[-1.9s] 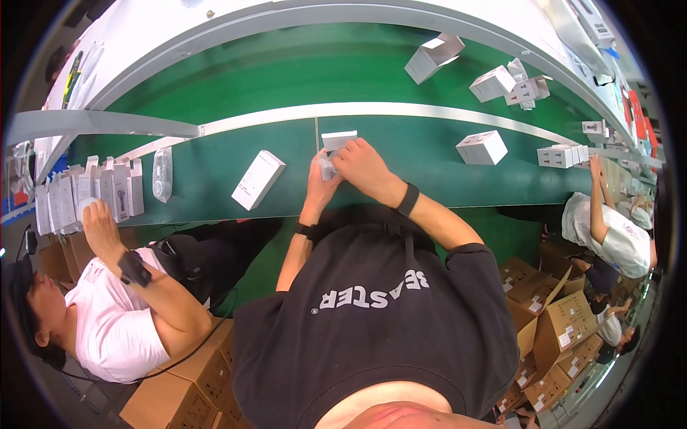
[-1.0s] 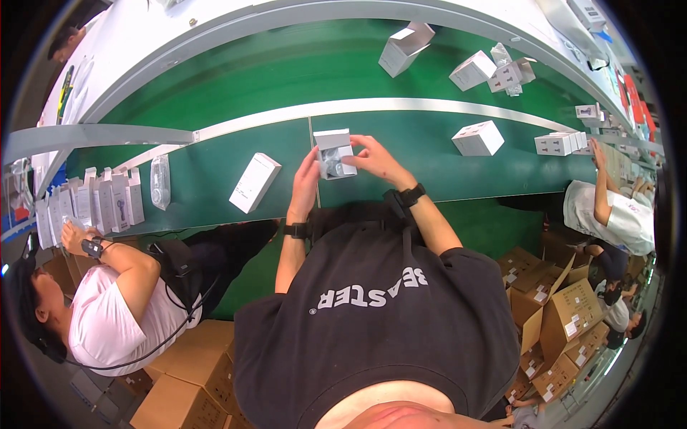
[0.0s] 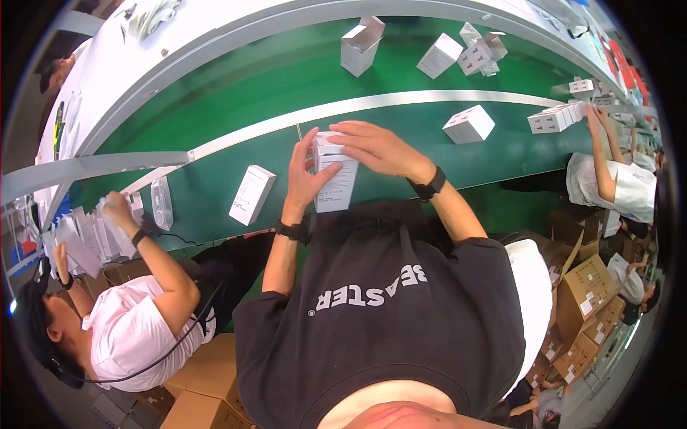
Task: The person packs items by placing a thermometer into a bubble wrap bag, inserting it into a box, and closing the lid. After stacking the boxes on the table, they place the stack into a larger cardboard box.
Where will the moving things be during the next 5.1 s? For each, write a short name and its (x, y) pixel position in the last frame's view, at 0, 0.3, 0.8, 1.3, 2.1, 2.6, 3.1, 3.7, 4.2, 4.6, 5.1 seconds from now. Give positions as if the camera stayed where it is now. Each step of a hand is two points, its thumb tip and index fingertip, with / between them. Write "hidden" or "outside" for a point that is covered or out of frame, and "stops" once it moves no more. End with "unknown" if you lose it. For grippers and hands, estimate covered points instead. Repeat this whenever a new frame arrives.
white product box: (336, 174) (349, 194) (347, 195) (352, 195) (401, 137) (408, 147) (413, 143) (407, 150) stops
white product box: (252, 194) (252, 194) (252, 194) (252, 194) (307, 150) (385, 150) (388, 145) (380, 153) stops
white product box: (468, 124) (468, 124) (468, 124) (468, 124) (468, 124) (468, 124) (433, 138) (426, 152) stops
white product box: (542, 123) (542, 123) (542, 123) (542, 123) (542, 123) (542, 123) (542, 123) (542, 123) (542, 123) (534, 118) (490, 139)
white product box: hidden hidden hidden hidden hidden (545, 113) (545, 113) (545, 113) (545, 113) (541, 116) (504, 134)
left hand: (338, 166)/(317, 132) (345, 173)/(332, 143) (342, 174)/(332, 152) (347, 177)/(341, 161) (316, 156)/(301, 130) (394, 164)/(399, 130) (399, 161)/(402, 127) (398, 168)/(405, 130) (402, 168)/(401, 130) stops
right hand: (347, 155)/(331, 142) (360, 162)/(343, 151) (355, 177)/(348, 159) (365, 182)/(360, 164) (409, 151)/(409, 120) (419, 157)/(419, 121) (446, 148)/(445, 120) (549, 115)/(548, 98) (534, 126)/(527, 102) (527, 132)/(523, 100) (487, 148)/(480, 123)

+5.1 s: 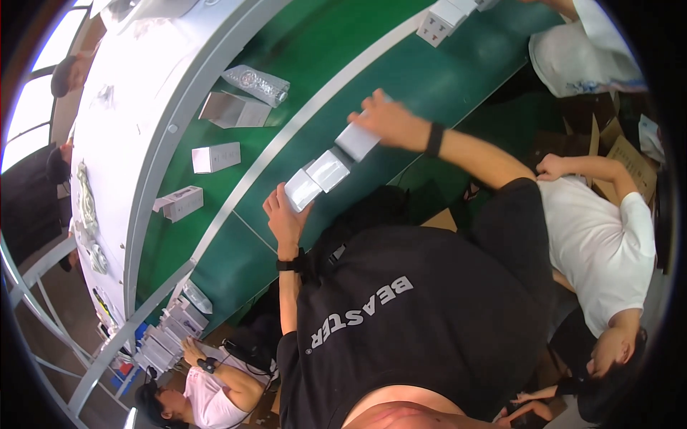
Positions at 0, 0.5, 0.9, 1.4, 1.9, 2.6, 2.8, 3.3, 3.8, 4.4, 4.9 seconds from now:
white product box: (302, 189) (298, 183) (306, 182) (372, 233) (444, 284) (471, 259) (467, 254) (463, 253) (460, 253) (473, 256) (456, 281)
white product box: (289, 199) hidden hidden hidden (447, 269) (472, 246) (471, 245) (468, 243) (465, 241) (479, 249) (449, 289)
white product box: (327, 171) (318, 161) (336, 171) (387, 245) (434, 295) (462, 271) (458, 266) (456, 265) (454, 265) (468, 263) (465, 273)
white product box: (357, 139) (350, 146) (373, 177) (405, 278) (431, 322) (456, 287) (452, 279) (450, 277) (448, 274) (462, 273) (473, 265)
white product box: (375, 116) (366, 132) (399, 173) (421, 292) (431, 336) (454, 297) (452, 289) (448, 279) (442, 282) (457, 280) (479, 259)
large open cardboard box: (440, 222) (440, 222) (440, 222) (440, 222) (440, 222) (440, 222) (440, 222) (440, 222) (435, 238) (462, 262) (473, 285)
left hand: (308, 205)/(281, 184) (304, 201)/(280, 172) (305, 203)/(290, 169) (357, 239)/(383, 222) (444, 288)/(466, 291) (473, 265)/(483, 265) (468, 259)/(476, 262) (449, 262)/(459, 262) (426, 261)/(433, 256) (415, 251)/(416, 249) (344, 222)/(353, 215)
right hand: (387, 126)/(357, 110) (375, 143)/(346, 124) (391, 186)/(379, 162) (404, 291)/(421, 281) (418, 325)/(438, 326) (450, 292)/(459, 292) (446, 283)/(454, 285) (446, 282)/(453, 286) (450, 247)/(453, 246) (411, 268)/(411, 266) (411, 269)/(411, 266)

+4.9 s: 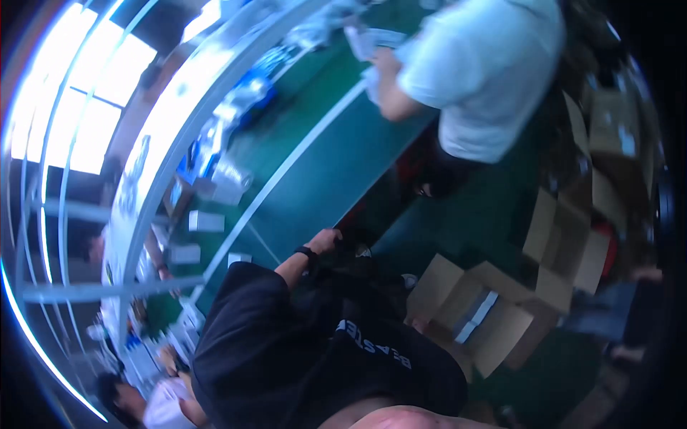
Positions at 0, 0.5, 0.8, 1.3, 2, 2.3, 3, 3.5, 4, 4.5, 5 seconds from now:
bubble-wrapped thermometer: (232, 175) (232, 175) (232, 175) (238, 183) (232, 190) (230, 193) (230, 194) (222, 204) (239, 196) (230, 179) (234, 125)
left hand: (334, 244)/(343, 240) (284, 218)/(283, 210) (272, 192)/(259, 181) (265, 191)/(258, 187) (259, 206)/(256, 202) (256, 214)/(254, 210) (266, 205)/(263, 201) (293, 225)/(279, 221) stops
right hand: (418, 319)/(419, 317) (411, 251)/(412, 248) (400, 239)/(404, 233) (415, 245)/(419, 238) (383, 212)/(382, 204) (377, 211)/(378, 204) (348, 207)/(345, 198) (246, 207)/(248, 190) (249, 186)/(254, 181) (240, 174)/(246, 174) (237, 120)/(245, 121)

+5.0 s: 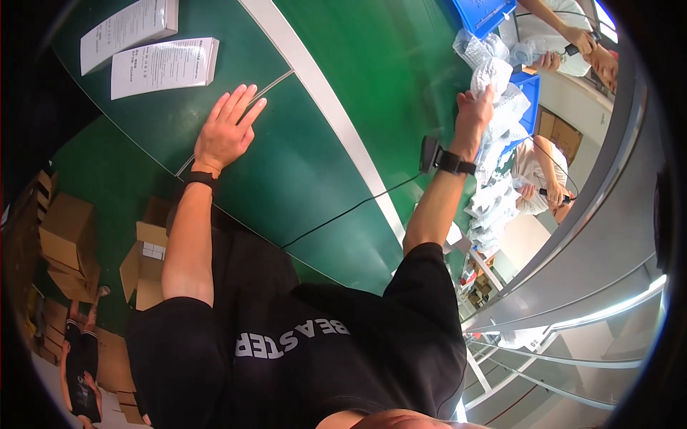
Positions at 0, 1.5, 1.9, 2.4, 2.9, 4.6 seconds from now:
white product box: (164, 68) (164, 68) (187, 60) (198, 66) (276, 170) (318, 255)
white product box: (129, 32) (129, 32) (129, 32) (172, 45) (249, 134) (315, 229)
right hand: (493, 85)/(480, 85) (355, 218)/(368, 214) (316, 205)/(336, 202) (269, 143)/(291, 131) (252, 191)/(291, 170) (291, 263)/(348, 252)

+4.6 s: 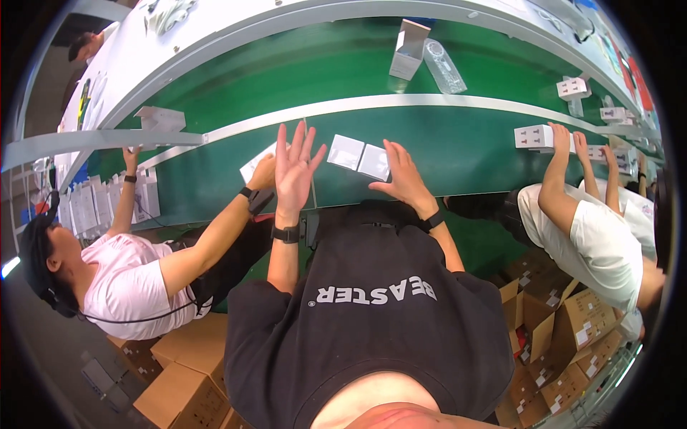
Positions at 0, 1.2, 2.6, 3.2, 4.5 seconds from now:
white product box: (375, 162) (377, 158) (390, 162) stops
white product box: (346, 151) (358, 152) (369, 162) (369, 157) (379, 156)
white product box: (259, 166) (322, 170) (338, 163) (338, 163) (349, 163)
white product box: hidden (261, 152) (261, 152) (270, 147) (319, 177)
left hand: (303, 157)/(285, 126) (326, 179)/(316, 148) (336, 169)/(327, 150) (276, 149)/(267, 123) (325, 188)/(308, 151)
right hand: (373, 185)/(387, 142) (368, 174)/(373, 137) (383, 180)/(381, 144) (389, 180)/(392, 139) (397, 178)/(396, 140)

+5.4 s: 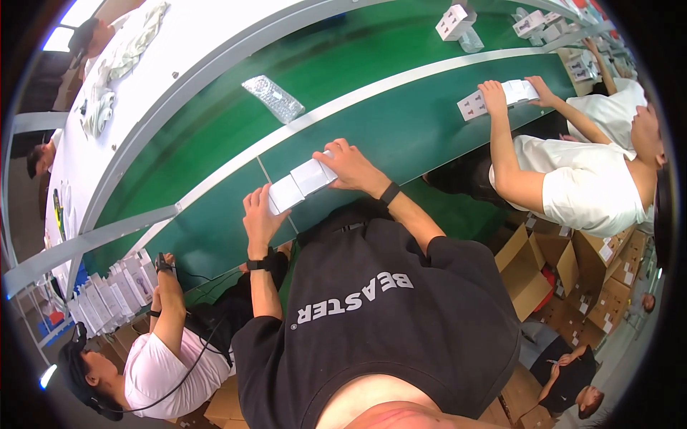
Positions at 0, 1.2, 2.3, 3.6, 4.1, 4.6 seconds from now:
white product box: (327, 166) (351, 139) (358, 92) stops
white product box: (310, 177) (338, 140) (342, 92) (334, 98) stops
white product box: (286, 193) (312, 156) (319, 107) (310, 119) stops
white product box: (269, 203) (294, 164) (298, 121) hidden hidden hidden
white product box: hidden hidden (501, 2) (501, 2) (494, 26) (476, 22)
left hand: (286, 213)/(268, 185) (314, 179)/(294, 150) (301, 139)/(289, 120) (304, 154)/(286, 118) (303, 158)/(281, 123) (305, 151)/(283, 115)
right hand: (332, 186)/(316, 155) (350, 153)/(338, 124) (359, 104)/(344, 77) (409, 38)/(414, 17) (497, 20)/(513, 19) (479, 23)/(486, 15)

